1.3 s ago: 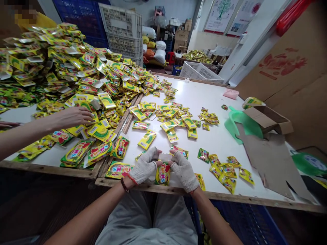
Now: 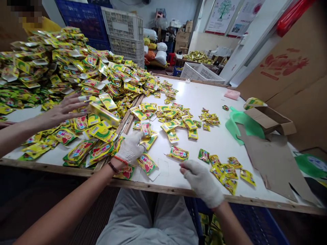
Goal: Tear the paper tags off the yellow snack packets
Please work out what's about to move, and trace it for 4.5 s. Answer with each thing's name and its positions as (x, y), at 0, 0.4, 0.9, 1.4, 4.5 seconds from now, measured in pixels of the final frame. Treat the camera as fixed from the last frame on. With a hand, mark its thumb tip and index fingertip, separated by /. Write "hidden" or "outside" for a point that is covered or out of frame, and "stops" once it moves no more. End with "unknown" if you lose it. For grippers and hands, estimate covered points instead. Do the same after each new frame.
yellow snack packet: (148, 165) (157, 169) (154, 175) (154, 168) hidden
yellow snack packet: (123, 171) (123, 171) (130, 173) (157, 178) hidden
left hand: (143, 146)/(147, 139) (152, 170)/(155, 166) (124, 169)/(127, 166) (145, 147)/(148, 147) (113, 154)/(107, 133)
right hand: (183, 169)/(179, 167) (160, 166)/(160, 154) (163, 178)/(160, 170) (169, 180)/(159, 175) (153, 164)/(147, 156)

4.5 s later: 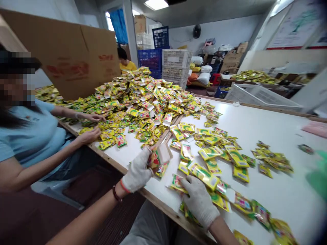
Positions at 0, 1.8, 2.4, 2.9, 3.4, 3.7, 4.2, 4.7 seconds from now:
yellow snack packet: (159, 157) (153, 152) (216, 214) (213, 219) (210, 217) (208, 216) (210, 221) hidden
yellow snack packet: hidden (210, 188) (210, 188) (210, 188) (210, 188) (210, 188) (210, 188) (216, 193)
left hand: (153, 166)/(154, 146) (160, 143)/(160, 147) (217, 214)/(217, 199) (210, 212)/(210, 198) (210, 206)/(213, 198) (210, 204)/(210, 205) (204, 220)/(208, 225) (208, 192)/(215, 194)
right hand: (185, 191)/(179, 179) (196, 214)/(197, 197) (227, 214)/(230, 200) (224, 216)/(224, 207) (220, 208)/(215, 198) (215, 208)/(209, 202) (216, 226)/(206, 210) outside

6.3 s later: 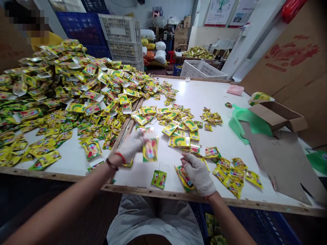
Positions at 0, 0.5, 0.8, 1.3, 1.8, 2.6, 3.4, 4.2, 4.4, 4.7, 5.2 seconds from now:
yellow snack packet: (150, 149) (151, 144) (151, 144) (151, 144) (151, 144) (151, 144) (151, 144) (151, 144) (151, 144) (151, 144) (155, 140)
yellow snack packet: (150, 132) (149, 131) (165, 158) (165, 178) (165, 178) (189, 184) hidden hidden hidden hidden hidden
yellow snack packet: (128, 162) (128, 162) (128, 162) (128, 162) (128, 162) (128, 155) (145, 169) (146, 176) (145, 176) (145, 176) hidden
left hand: (148, 135)/(145, 134) (153, 131)/(148, 126) (162, 157)/(158, 143) (164, 172)/(166, 170) (164, 168)/(167, 168) (140, 157)/(135, 152) (146, 169)/(141, 156) (148, 164)/(149, 165) (149, 164)/(149, 166) (144, 174)/(148, 175) (160, 145)/(154, 135)
right hand: (183, 160)/(181, 155) (178, 163)/(175, 159) (175, 162)/(176, 152) (172, 168)/(168, 166) (170, 167)/(166, 167) (191, 172)/(189, 177) (153, 165)/(152, 156) (153, 166)/(149, 166) (153, 165)/(149, 164) (154, 176)/(146, 171) (199, 162)/(204, 174)

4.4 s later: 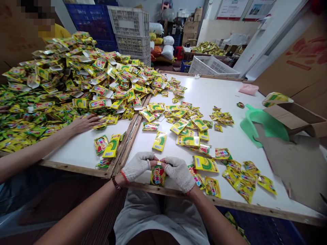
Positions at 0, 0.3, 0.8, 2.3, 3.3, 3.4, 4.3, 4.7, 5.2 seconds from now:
yellow snack packet: (159, 142) (159, 142) (164, 138) (171, 177) (171, 177) (171, 178) hidden hidden hidden
yellow snack packet: (205, 164) (205, 164) (205, 164) (205, 164) (205, 164) (205, 164) (208, 165) (189, 169) (179, 177)
left hand: (159, 162)/(159, 164) (154, 172)/(158, 173) (169, 144)/(162, 133) (171, 164)/(171, 169) (170, 167)/(170, 171) (170, 171)/(171, 171) (210, 169)/(216, 163) (190, 166)/(188, 162) (176, 173)/(179, 169)
right hand: (162, 163)/(159, 162) (163, 174)/(155, 168) (215, 164)/(220, 177) (177, 166)/(172, 165) (177, 168)/(173, 168) (178, 171)/(172, 168) unknown

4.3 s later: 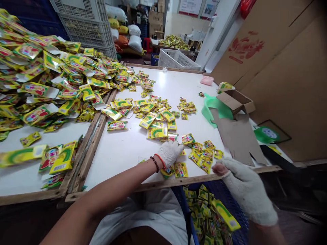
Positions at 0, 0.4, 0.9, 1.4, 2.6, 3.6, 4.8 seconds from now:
yellow snack packet: (176, 152) (158, 161) (149, 170) (147, 173) hidden hidden hidden
yellow snack packet: (167, 170) hidden hidden hidden (163, 164) (165, 167) (156, 172)
left hand: (176, 155)/(181, 149) (155, 158)/(155, 154) (144, 168)/(147, 163) (145, 166)/(150, 163) unknown

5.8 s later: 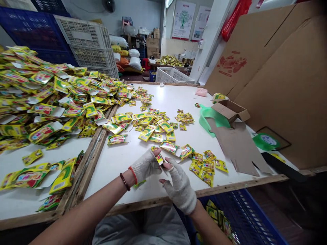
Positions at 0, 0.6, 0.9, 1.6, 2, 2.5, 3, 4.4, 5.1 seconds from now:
yellow snack packet: (157, 137) (156, 176) (154, 179) (152, 184) (151, 186) (152, 186) hidden hidden hidden
yellow snack packet: (169, 146) (169, 146) (169, 146) (169, 146) (169, 146) (169, 146) (171, 148) (146, 186) hidden
left hand: (160, 151)/(163, 155) (156, 174)/(156, 168) (155, 171)/(152, 163) (148, 175)/(148, 164) (150, 174)/(151, 175) (152, 173)/(151, 179) (171, 154)/(176, 146) (146, 174)/(146, 178) (122, 143)/(124, 137)
right hand: (166, 177)/(164, 164) (164, 172)/(165, 167) (160, 177)/(161, 166) (158, 173)/(155, 166) (156, 173)/(153, 173) (161, 179)/(155, 177) (193, 167)/(191, 171) (153, 173)/(150, 174) (201, 166)/(203, 172)

